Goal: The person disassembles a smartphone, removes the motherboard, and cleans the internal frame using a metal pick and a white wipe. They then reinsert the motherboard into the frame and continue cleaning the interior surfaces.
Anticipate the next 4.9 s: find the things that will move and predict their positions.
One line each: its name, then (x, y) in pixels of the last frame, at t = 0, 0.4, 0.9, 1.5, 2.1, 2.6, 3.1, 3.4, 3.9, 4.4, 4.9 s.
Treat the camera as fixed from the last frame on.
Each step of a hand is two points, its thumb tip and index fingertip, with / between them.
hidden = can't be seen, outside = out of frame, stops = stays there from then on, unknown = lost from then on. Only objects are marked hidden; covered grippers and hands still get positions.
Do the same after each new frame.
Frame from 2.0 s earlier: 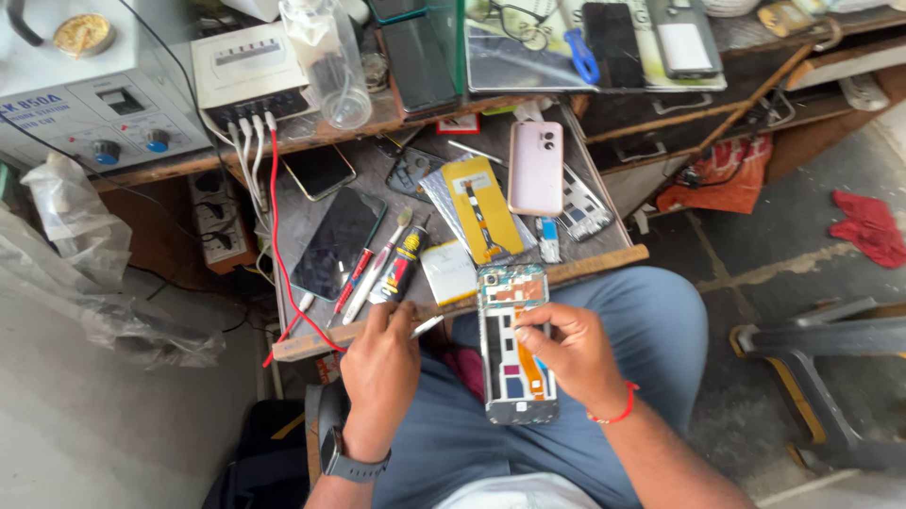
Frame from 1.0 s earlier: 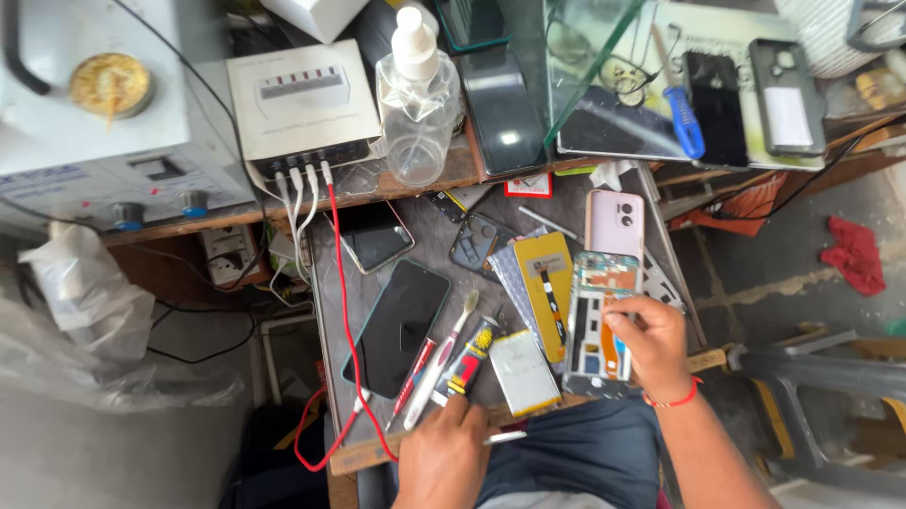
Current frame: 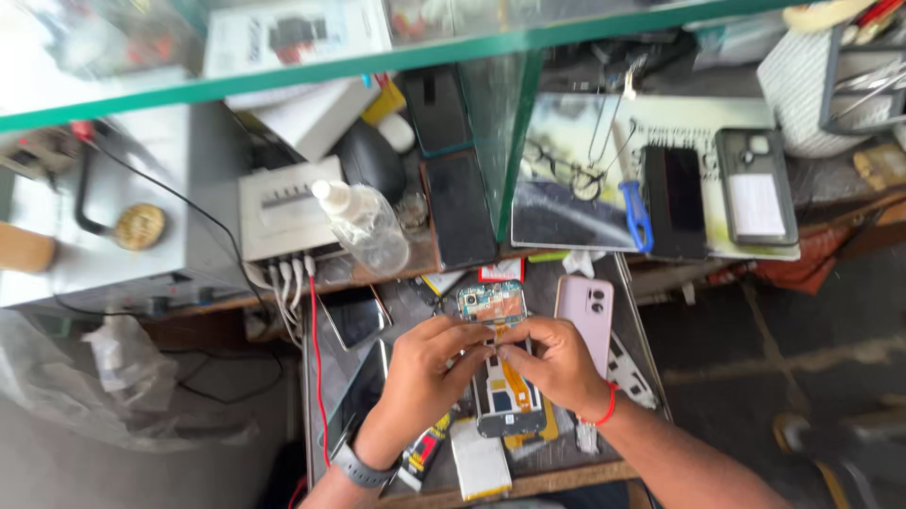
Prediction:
disassembled smartphone frame: (501, 361) (513, 386) (500, 384) (495, 375) (480, 392) (476, 389) (473, 389) (470, 392) (474, 401) (477, 403) (496, 439)
left hand: (485, 355)/(487, 333) (496, 387)/(505, 370) (479, 381)/(484, 370) (471, 360)/(474, 359) (470, 355)/(468, 350) (467, 348)/(461, 348) (471, 345)/(450, 322) (468, 349)/(454, 322) (463, 345)/(457, 316) (450, 337)/(448, 312) (417, 320)/(421, 310)
right hand: (503, 351)/(499, 348) (508, 369)/(504, 363) (495, 376)/(495, 370) (498, 358)/(505, 286) (490, 372)/(508, 325) (483, 379)/(502, 337) (483, 382)/(504, 342) (482, 385)/(501, 345) (488, 384)/(502, 337) (488, 385)/(501, 337) (509, 437)/(512, 380)

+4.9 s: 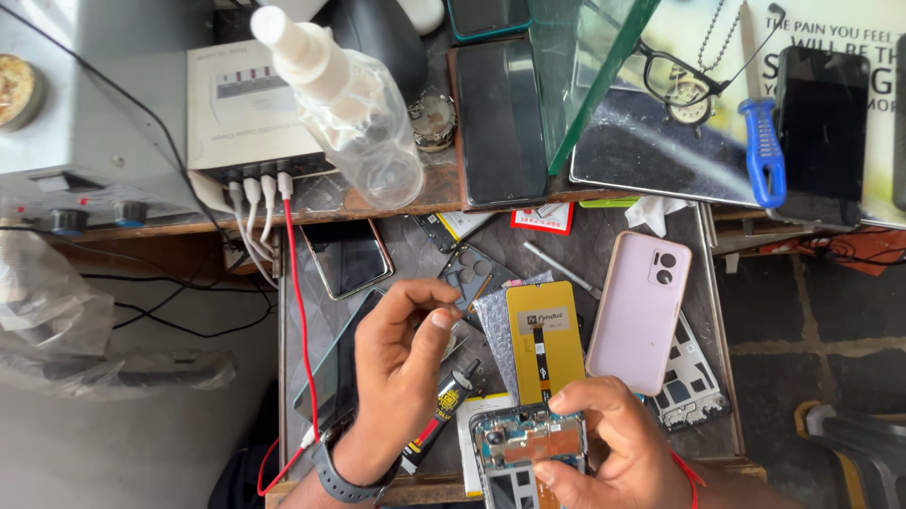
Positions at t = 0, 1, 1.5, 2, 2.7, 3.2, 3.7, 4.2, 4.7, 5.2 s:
disassembled smartphone frame: (532, 469) (623, 437) (611, 443) (601, 448) (558, 502) (556, 502) (558, 504) outside outside outside
left hand: (448, 312)/(453, 299) (456, 452)/(459, 441) (484, 427)/(486, 422) (502, 455)/(500, 446) outside outside/(568, 506) outside/(572, 507) outside/(521, 476) outside outside
right hand: (549, 467)/(559, 398) (645, 407)/(686, 345) unknown

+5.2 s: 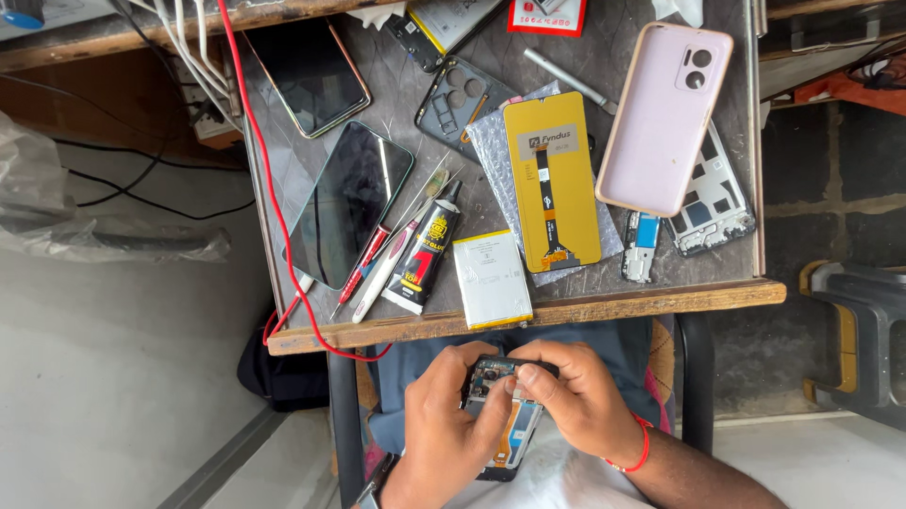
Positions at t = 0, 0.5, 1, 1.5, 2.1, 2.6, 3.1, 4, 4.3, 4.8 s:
disassembled smartphone frame: (507, 418) (508, 418) (518, 390) (507, 197) (499, 179) stops
left hand: (508, 380)/(490, 354) (509, 380)/(491, 352) (513, 342)/(495, 325) (507, 124)/(496, 105) (496, 129)/(479, 114) (498, 138)/(480, 127) (496, 140)/(485, 118) (498, 148)/(486, 131) stops
right hand: (524, 371)/(507, 376) (522, 387)/(508, 372) (531, 345)/(515, 331) (524, 125)/(501, 112) (511, 139)/(503, 137) (512, 142)/(504, 140) (515, 147)/(510, 147) (514, 152)/(507, 137) stops

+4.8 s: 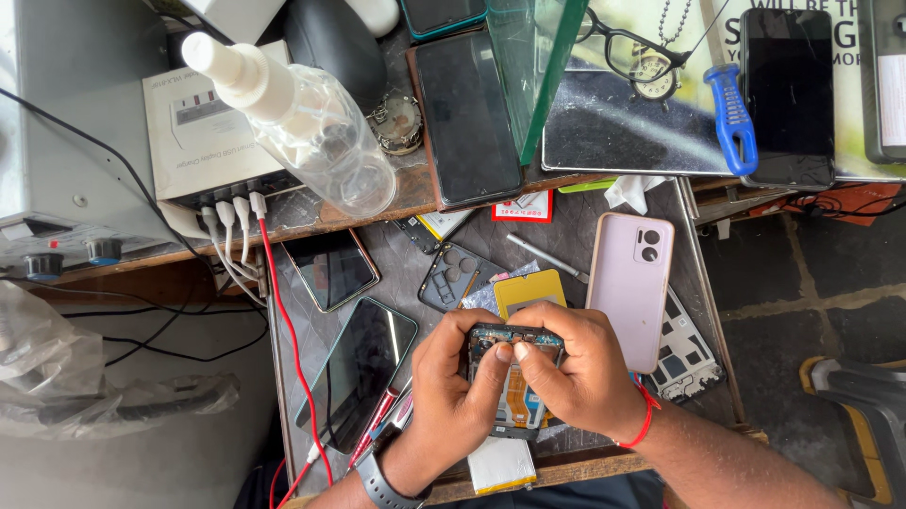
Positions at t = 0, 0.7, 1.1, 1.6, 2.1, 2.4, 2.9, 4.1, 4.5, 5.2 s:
disassembled smartphone frame: (512, 382) (515, 385) (515, 386) (520, 387) (531, 385) (533, 386) (522, 367) stops
left hand: (508, 345)/(497, 331) (509, 351)/(494, 344) (504, 354)/(494, 341) (503, 352)/(500, 336) (517, 358)/(510, 329) (523, 363)/(516, 325) (504, 337)/(496, 302) (510, 344)/(496, 299) (516, 353)/(495, 298) (517, 352)/(490, 295)
right hand: (521, 346)/(513, 332) (524, 354)/(515, 342) (522, 354)/(516, 341) (526, 346)/(520, 348) (541, 332)/(533, 343) (542, 331)/(534, 335) (527, 334)/(530, 294) (523, 347)/(526, 299) (515, 389)/(523, 296) (511, 376)/(514, 297)

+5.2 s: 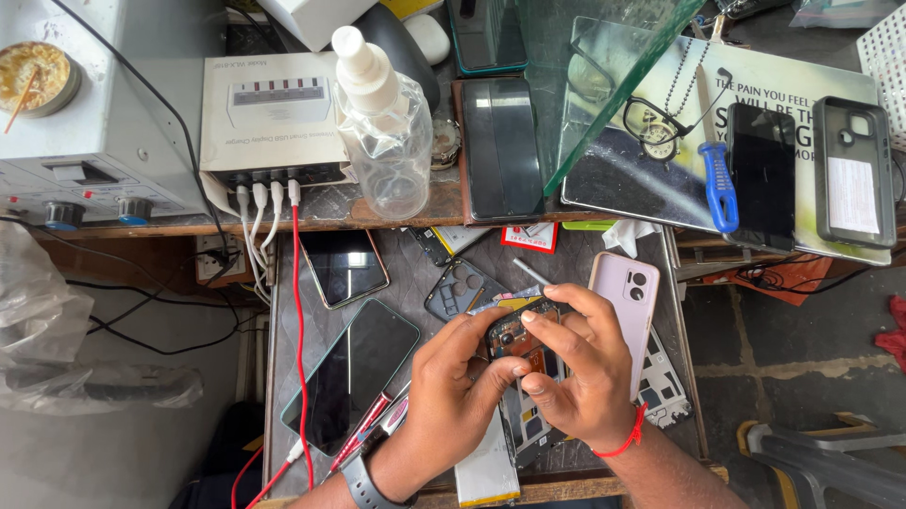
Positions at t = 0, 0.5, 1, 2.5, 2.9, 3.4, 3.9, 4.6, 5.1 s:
disassembled smartphone frame: (531, 382) (569, 382) (569, 388) (556, 399) (560, 414) (563, 427) (568, 430) (555, 423) (547, 423)
metal tweezers: hidden hidden hidden hidden (401, 424) (408, 390) (402, 365) (452, 474) (455, 442)
left hand: (527, 364)/(507, 309) (496, 354)/(491, 308) (490, 336)/(489, 311) (454, 320)/(450, 315) (294, 351)/(291, 350) (387, 425)/(382, 418) (408, 405)/(394, 379) (490, 447)/(499, 398) (480, 418)/(490, 376)
right hand: (524, 382)/(529, 313) (587, 395)/(523, 299) (622, 378)/(511, 332) (604, 403)/(498, 344) (606, 426)/(511, 321) (612, 444)/(509, 348) (617, 443)/(513, 330) (613, 431)/(507, 355) (592, 433)/(500, 376)

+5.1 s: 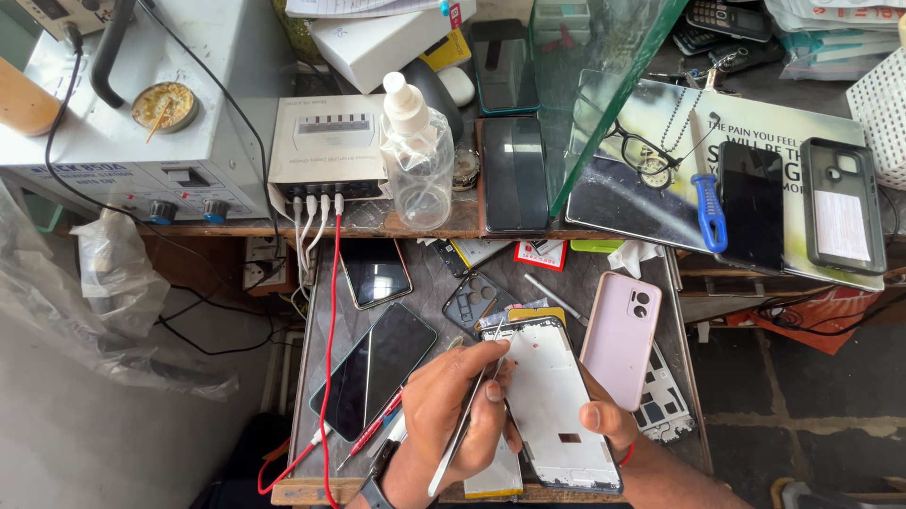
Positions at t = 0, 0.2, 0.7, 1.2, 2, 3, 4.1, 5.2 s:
metal tweezers: (466, 409) (465, 407) (462, 409) (460, 409) (443, 404) (457, 409) (465, 410) (446, 392)
left hand: (488, 382)/(497, 344) (487, 380)/(496, 344) (484, 377)/(493, 343) (480, 378)/(491, 351) (467, 369)/(481, 354) (479, 373)/(488, 359) (484, 378)/(491, 363) (483, 402)/(468, 358)

